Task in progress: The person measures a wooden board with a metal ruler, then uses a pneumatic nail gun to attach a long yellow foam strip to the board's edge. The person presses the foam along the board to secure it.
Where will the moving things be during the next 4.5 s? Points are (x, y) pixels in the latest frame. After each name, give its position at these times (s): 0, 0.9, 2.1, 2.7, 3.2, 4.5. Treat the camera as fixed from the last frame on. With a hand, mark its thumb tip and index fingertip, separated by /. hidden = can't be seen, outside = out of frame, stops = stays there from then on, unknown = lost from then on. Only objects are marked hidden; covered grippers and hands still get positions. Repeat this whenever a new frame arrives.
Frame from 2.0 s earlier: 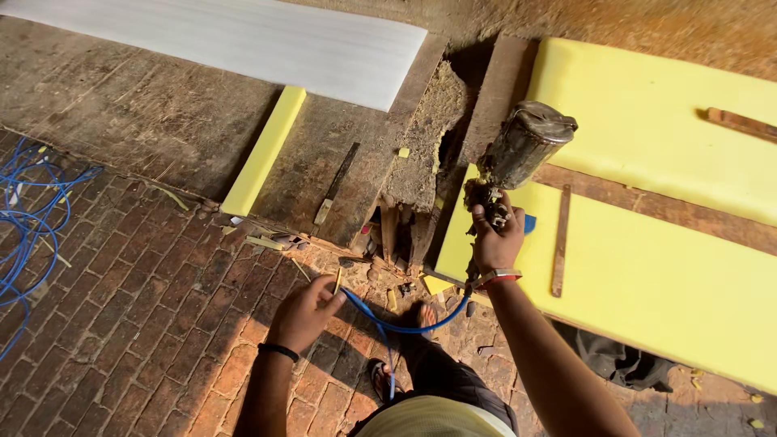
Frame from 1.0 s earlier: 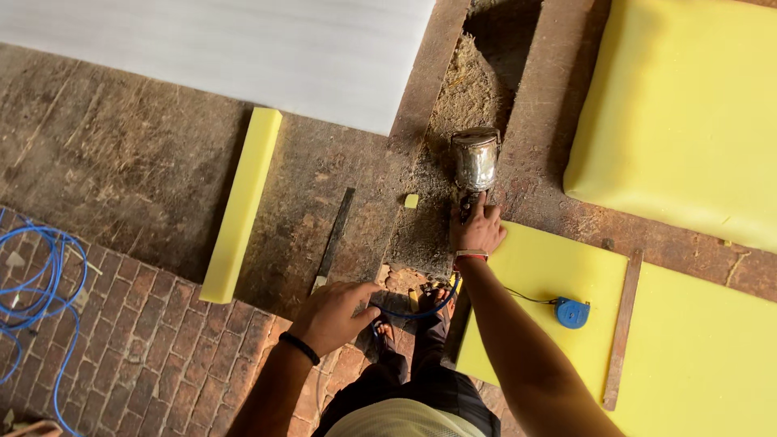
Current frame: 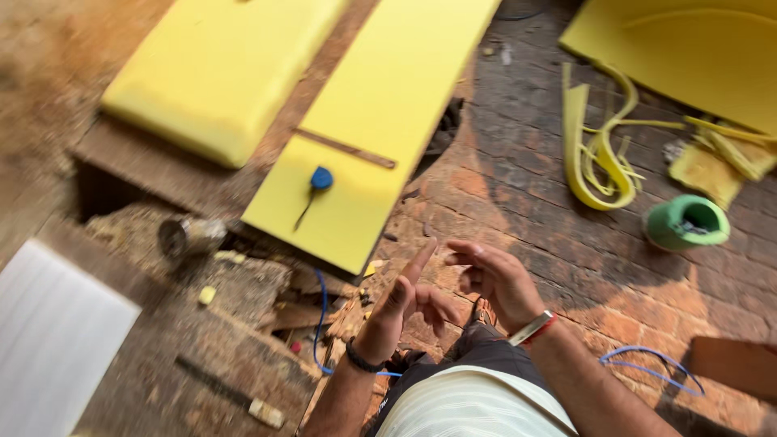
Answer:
left hand: (397, 279)/(429, 241) outside outside outside outside outside
right hand: (478, 251)/(455, 247) outside outside outside outside unknown

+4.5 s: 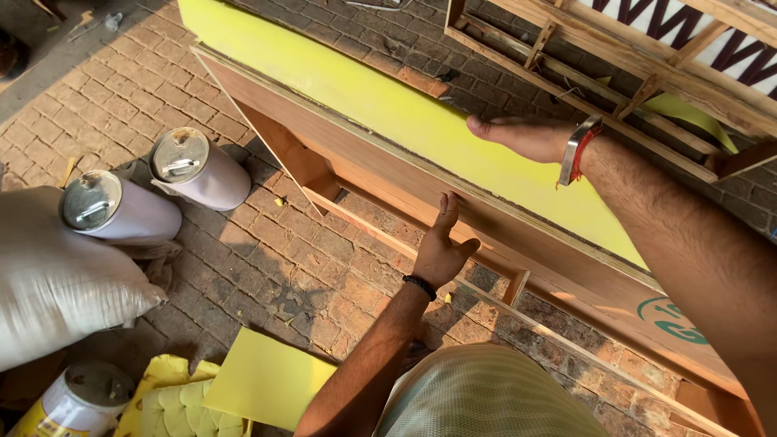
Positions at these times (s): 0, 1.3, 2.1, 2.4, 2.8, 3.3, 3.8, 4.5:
long yellow foam strip: (467, 158) (409, 114) (385, 112) (345, 98) (318, 95) (286, 88) (294, 101) (301, 98)
left hand: (477, 245)/(448, 194) (340, 184)/(336, 160) (313, 148)/(319, 133) (273, 125)/(276, 115) (195, 41)/(200, 26) (230, 69)/(233, 50) (222, 112)/(215, 104) (227, 114)/(236, 78)
right hand: (477, 119)/(477, 125) (374, 62)/(410, 79) (335, 43)/(375, 70) (267, 11)/(312, 54) (239, 27)/(270, 44) (237, 57)/(250, 52) (237, 106)/(238, 104) (225, 100)/(234, 82)

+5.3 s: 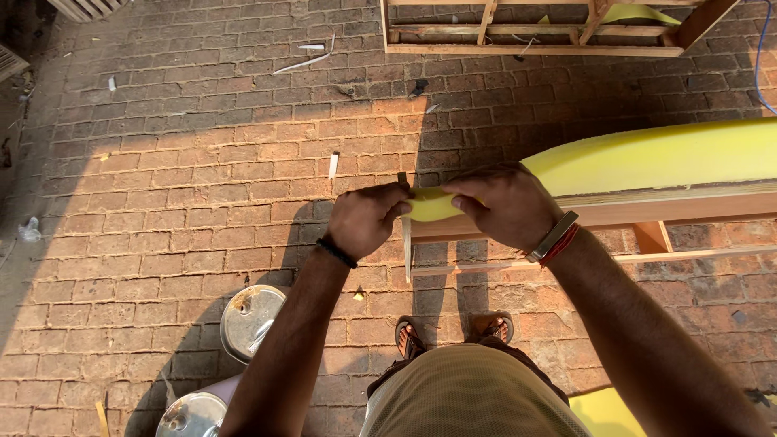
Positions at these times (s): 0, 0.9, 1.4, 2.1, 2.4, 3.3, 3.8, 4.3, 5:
long yellow foam strip: (613, 163) (618, 167) (666, 159) (656, 183) (659, 191) (717, 170) (716, 189) (707, 195) (727, 201)
left hand: (407, 202)/(407, 199) (412, 187)/(409, 184) (458, 239)/(454, 174) (453, 249)/(459, 210) (459, 255)/(464, 213) (502, 190)/(489, 195) (563, 193)/(550, 173) (459, 190)/(437, 213) (716, 187)/(691, 190)
right hand: (454, 204)/(445, 190) (452, 189)/(446, 171) (530, 237)/(517, 144) (523, 233)/(534, 199) (518, 259)/(529, 214) (568, 190)/(562, 180) (582, 199)/(597, 156) (584, 199)/(599, 159) (687, 182)/(675, 184)

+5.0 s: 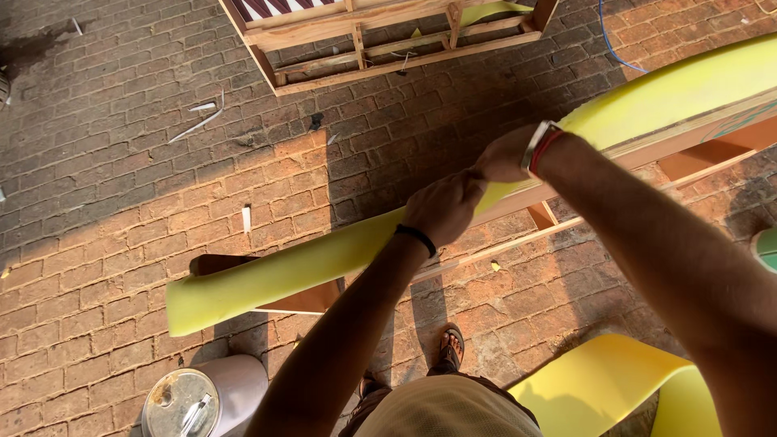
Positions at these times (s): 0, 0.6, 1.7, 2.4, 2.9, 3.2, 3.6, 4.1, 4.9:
long yellow foam strip: (504, 188) (504, 181) (541, 200) (548, 169) (514, 157) (522, 159) (447, 185) (448, 197) (565, 148)
left hand: (475, 183)/(474, 185) (480, 209)/(463, 166) (564, 209)/(552, 163) (488, 159)/(458, 169) (386, 182)/(367, 203) (403, 186)/(388, 185) (291, 191)/(282, 184) (262, 220)/(256, 223) (546, 157)/(512, 142)
right hand: (473, 178)/(476, 178) (480, 175)/(481, 150) (565, 167)/(567, 166) (560, 139)/(554, 131) (537, 123)/(536, 125) (464, 154)/(471, 114) (445, 160)/(456, 125) (456, 165)/(469, 134) (604, 87)/(626, 80)

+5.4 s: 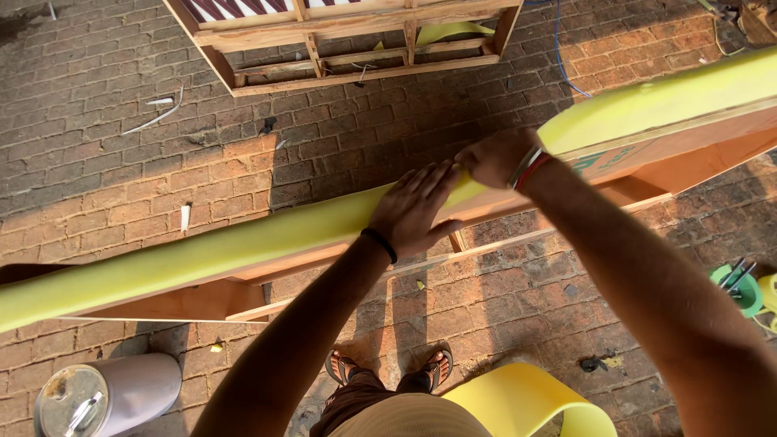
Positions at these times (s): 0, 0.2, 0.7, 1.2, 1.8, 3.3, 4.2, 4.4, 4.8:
long yellow foam strip: (455, 188) (459, 189) (443, 192) (474, 202) (514, 169) (551, 184) (602, 159) (617, 151) (646, 162)
left hand: (460, 221)/(453, 168) (458, 231)/(457, 182) (423, 186)/(409, 171) (573, 190)/(565, 150) (530, 167)/(516, 141) (630, 161)/(600, 135) (698, 135)/(666, 123) (776, 124)/(730, 93) (763, 180)/(757, 127)
right hand: (463, 159)/(466, 161) (467, 166)/(468, 148) (458, 165)/(466, 162) (563, 155)/(566, 158) (538, 142)/(538, 132) (663, 112)/(660, 124) (698, 124)/(669, 96) (736, 89)/(724, 89) outside/(765, 98)

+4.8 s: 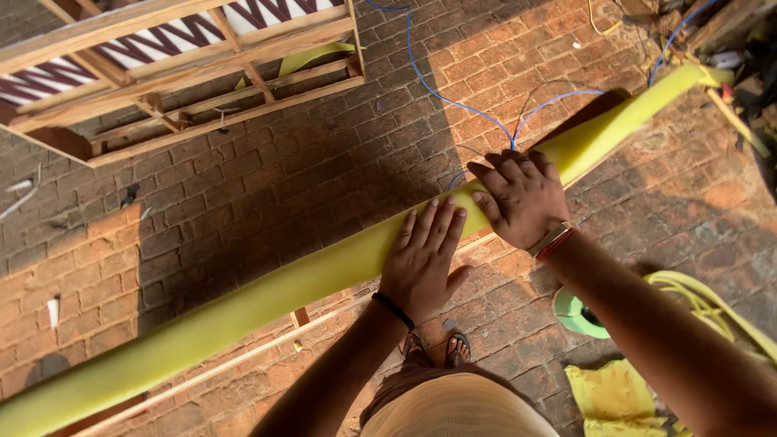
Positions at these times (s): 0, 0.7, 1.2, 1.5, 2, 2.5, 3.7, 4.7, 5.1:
long yellow foam strip: (346, 265) (398, 219) (398, 218) (373, 219) (328, 237) (366, 231) (268, 243) (326, 236) (336, 235)
left hand: (474, 264)/(458, 206) (570, 150)/(533, 116) (555, 193)/(547, 138) (554, 178)/(542, 130) (437, 160)/(406, 157) (428, 171)/(405, 166) (323, 192)/(314, 194) (316, 199)/(299, 204) (310, 216)/(289, 267)
right hand: (476, 194)/(472, 165) (557, 94)/(564, 97) (549, 132)/(539, 98) (546, 112)/(538, 81) (499, 115)/(504, 78) (498, 127)/(509, 69) (373, 172)/(375, 103) (374, 190)/(382, 150) (550, 104)/(577, 62)

